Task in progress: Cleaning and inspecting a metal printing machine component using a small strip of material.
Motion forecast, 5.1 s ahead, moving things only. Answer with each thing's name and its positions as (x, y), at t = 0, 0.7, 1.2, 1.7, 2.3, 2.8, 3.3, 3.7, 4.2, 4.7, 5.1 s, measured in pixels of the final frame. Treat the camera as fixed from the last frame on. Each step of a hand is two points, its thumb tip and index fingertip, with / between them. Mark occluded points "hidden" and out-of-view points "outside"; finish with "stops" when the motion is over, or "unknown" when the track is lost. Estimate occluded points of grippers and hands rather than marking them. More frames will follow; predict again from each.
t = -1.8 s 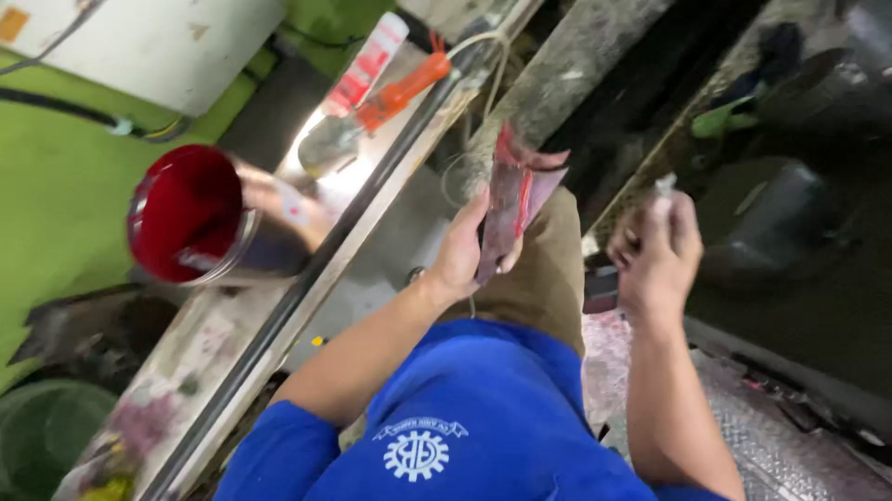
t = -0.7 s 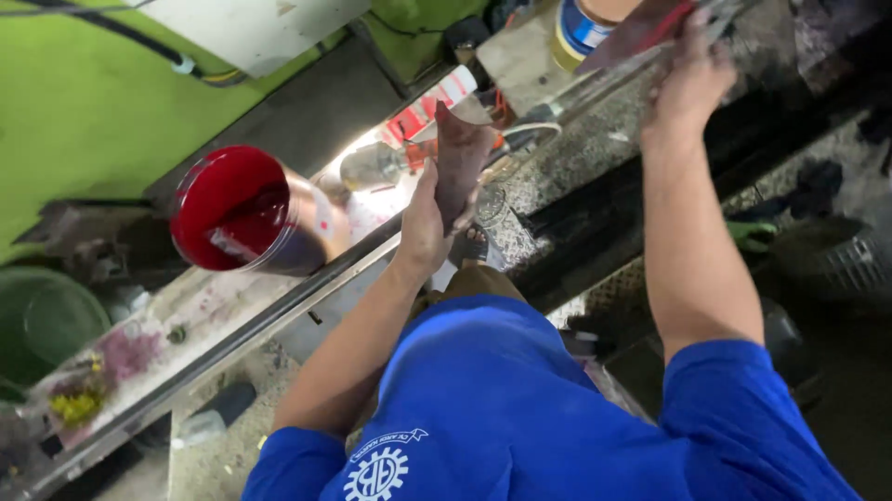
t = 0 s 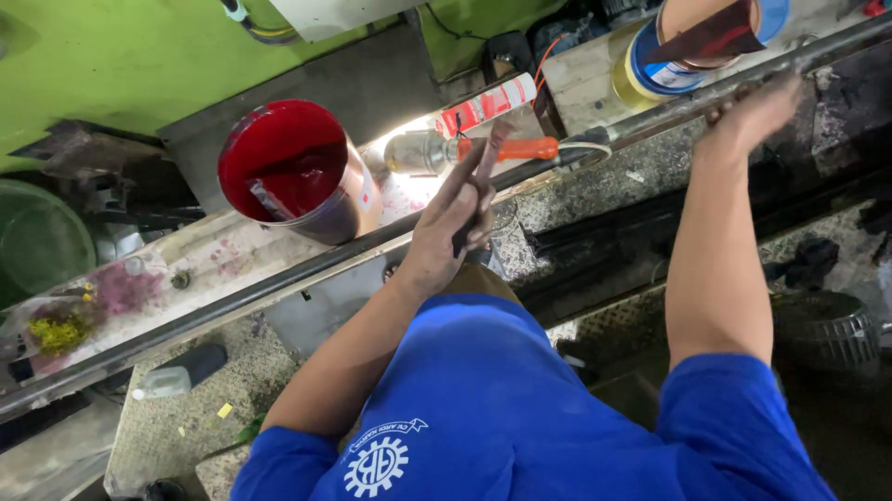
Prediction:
brownish triangular metal plate: (481, 178) (350, 155) (354, 170) (355, 167) (356, 163) (330, 168) (337, 167) (344, 176) (349, 177) (347, 176) (295, 169)
small metal blade strip: (794, 67) (421, 154) (377, 169) (396, 179) (396, 193) (360, 169) (350, 157) (348, 152) (353, 166) (330, 181) (332, 168)
left hand: (467, 187)/(486, 152) (290, 146)/(359, 126) (321, 160)/(369, 174) (322, 156)/(372, 167) (320, 153)/(370, 162) (297, 152)/(347, 173) (308, 147)/(353, 168) (319, 153)/(356, 166) (324, 157)/(374, 145) (324, 154)/(374, 138) (274, 150)/(281, 180)
right hand: (801, 77)/(769, 69) (426, 172)/(426, 164) (375, 183)/(389, 164) (391, 189)/(397, 169) (397, 224)/(404, 173) (373, 194)/(375, 155) (366, 184)/(357, 156) (366, 179)/(356, 149) (372, 188)/(358, 162) (347, 207)/(328, 178) (353, 197)/(334, 166)

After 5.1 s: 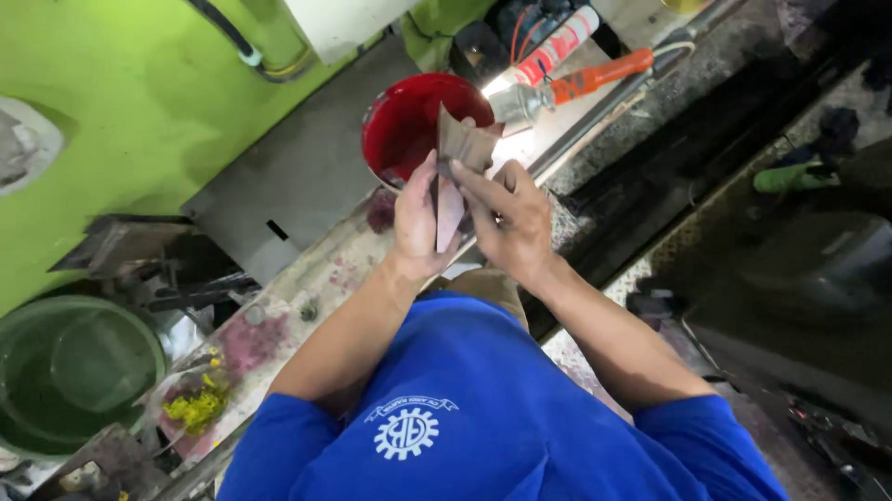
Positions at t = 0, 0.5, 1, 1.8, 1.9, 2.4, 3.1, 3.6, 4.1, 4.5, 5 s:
brownish triangular metal plate: (456, 167) (446, 172) (443, 156) (439, 164) (442, 157) (436, 156) (432, 169) (428, 171) (429, 171) (429, 157) (425, 154)
small metal blade strip: (450, 170) (453, 155) (431, 176) (445, 162) (424, 196) (431, 187) (451, 130) (435, 158) (432, 159) (424, 174) (416, 192)
left hand: (424, 159)/(456, 177) (421, 157)/(459, 148) (408, 155)/(436, 194) (410, 150)/(449, 136) (413, 144)/(455, 126) (407, 141)/(465, 122) (407, 143)/(403, 106) (404, 143)/(427, 133) (409, 144)/(433, 131) (405, 131)/(434, 149) (399, 125)/(424, 115)
right hand: (469, 193)/(458, 165) (478, 179)/(466, 149) (464, 198)/(442, 173) (480, 187)/(459, 158) (459, 212)/(436, 192) (471, 211)/(438, 187) (470, 133)/(475, 129) (451, 161)/(454, 150) (453, 164)/(450, 155) (467, 153)/(461, 143) (445, 199)/(434, 186)

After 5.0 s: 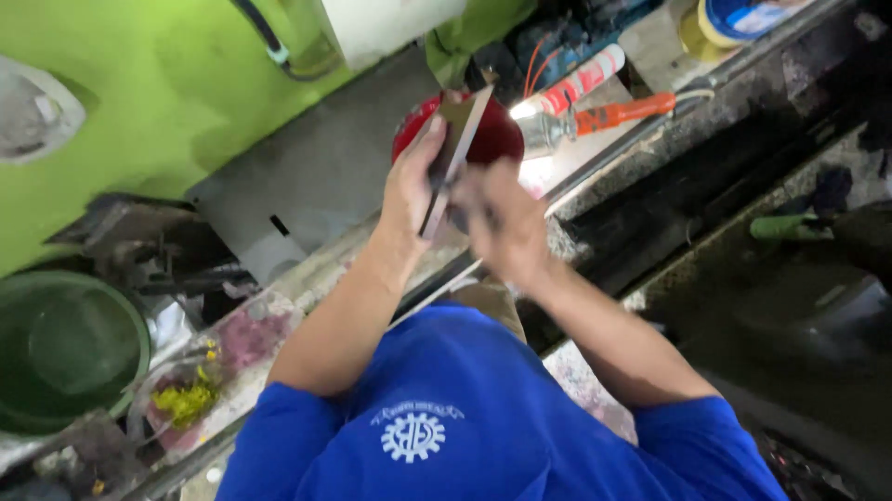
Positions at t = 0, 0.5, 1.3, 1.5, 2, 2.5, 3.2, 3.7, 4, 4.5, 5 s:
brownish triangular metal plate: (454, 153) (453, 146) (458, 168) (456, 172) (459, 176) (452, 172) (453, 152) (436, 153) (432, 149) (449, 158) (454, 161)
small metal blade strip: (445, 188) (427, 218) (468, 155) (490, 136) (483, 148) (444, 186) (431, 212) (431, 232) (536, 147) (477, 142) (469, 153)
left hand: (433, 122)/(458, 115) (434, 123)/(453, 121) (443, 138)/(466, 135) (441, 141)/(465, 141) (445, 145)/(470, 139) (433, 140)/(459, 128) (433, 126)/(460, 141) (416, 126)/(445, 129) (403, 124)/(410, 74) (405, 131)/(444, 88) (413, 133)/(451, 89)
right hand: (472, 198)/(464, 184) (448, 219)/(442, 211) (488, 162)/(489, 150) (496, 152)/(497, 139) (489, 158)/(491, 147) (469, 191)/(465, 182) (466, 222)/(442, 214) (466, 236)/(452, 226) (545, 158)/(541, 159) (495, 159)/(492, 132) (480, 177)/(470, 155)

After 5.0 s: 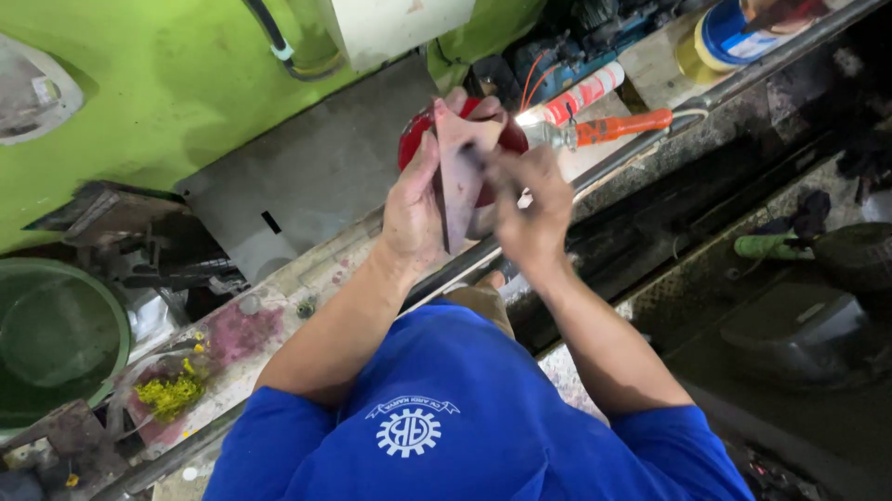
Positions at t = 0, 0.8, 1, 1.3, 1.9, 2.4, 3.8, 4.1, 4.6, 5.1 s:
brownish triangular metal plate: (461, 164) (547, 240) (533, 240) (513, 242) (500, 244) (497, 243) (500, 237) stops
small metal blade strip: (477, 157) (568, 233) (552, 237) (544, 239) (529, 227) (527, 226) (527, 215) (529, 215) (530, 216) (544, 223)
left hand: (423, 134)/(463, 93) (531, 280)/(535, 246) (509, 266)/(509, 238) (487, 257)/(485, 240) (484, 261)/(476, 232) (483, 260)/(472, 233) (485, 254)/(476, 229) stops
right hand: (485, 181)/(477, 159) (569, 242)/(564, 238) (558, 247)/(554, 248) (556, 248)/(559, 242) (536, 242)/(539, 234) (535, 240)/(538, 228) (532, 222)/(534, 221) (533, 222)/(536, 223) (538, 224)/(539, 220) (549, 232)/(550, 226)

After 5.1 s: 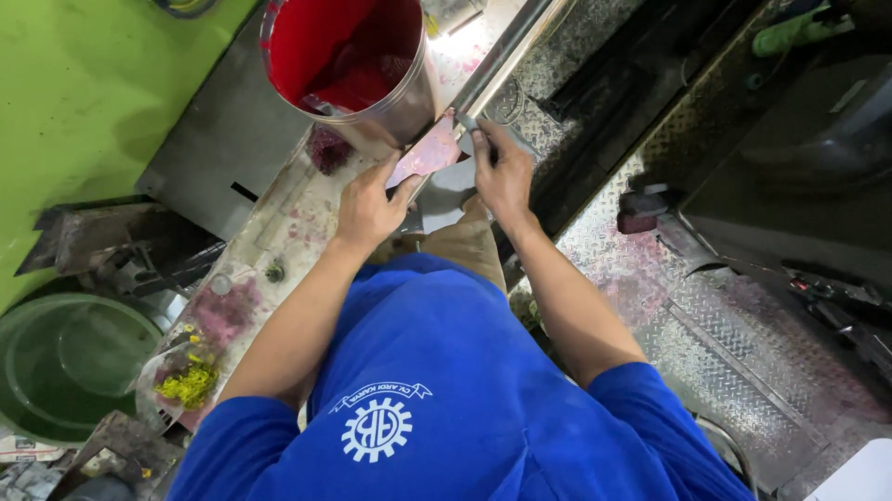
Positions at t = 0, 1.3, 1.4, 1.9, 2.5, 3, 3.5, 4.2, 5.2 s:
small metal blade strip: (468, 124) (463, 123) (456, 129) (458, 129) (442, 146) (427, 157) (424, 152) (441, 150) (451, 125)
right hand: (477, 133)/(478, 125) (474, 137)/(478, 124) (468, 141)/(471, 123) (468, 146)/(469, 126) (456, 155)/(454, 138) (448, 165)/(439, 153) (447, 171)/(427, 149) (448, 170)/(430, 156) (478, 141)/(458, 124)

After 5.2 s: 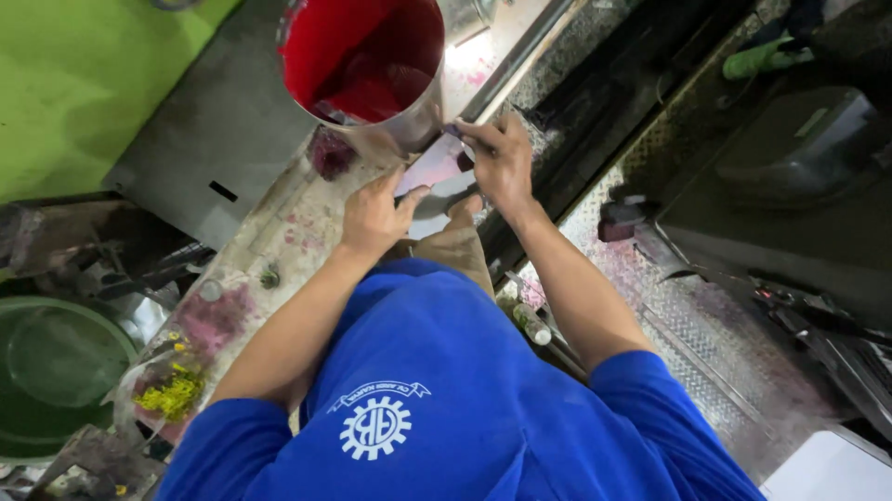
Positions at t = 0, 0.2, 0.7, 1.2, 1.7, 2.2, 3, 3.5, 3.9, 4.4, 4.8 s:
small metal blade strip: (453, 132) (461, 145) (459, 157) (478, 158) (449, 175) (449, 167) (448, 167) (427, 187) (463, 170) (491, 144) (466, 146)
right hand: (479, 149)/(461, 131) (473, 160)/(456, 139) (472, 163)/(462, 157) (484, 172)/(490, 169) (460, 182)/(459, 165) (448, 186)/(452, 188) (446, 187)/(452, 190) (438, 204)/(438, 192) (467, 180)/(467, 188) (498, 152)/(495, 152) (480, 147)/(477, 142)

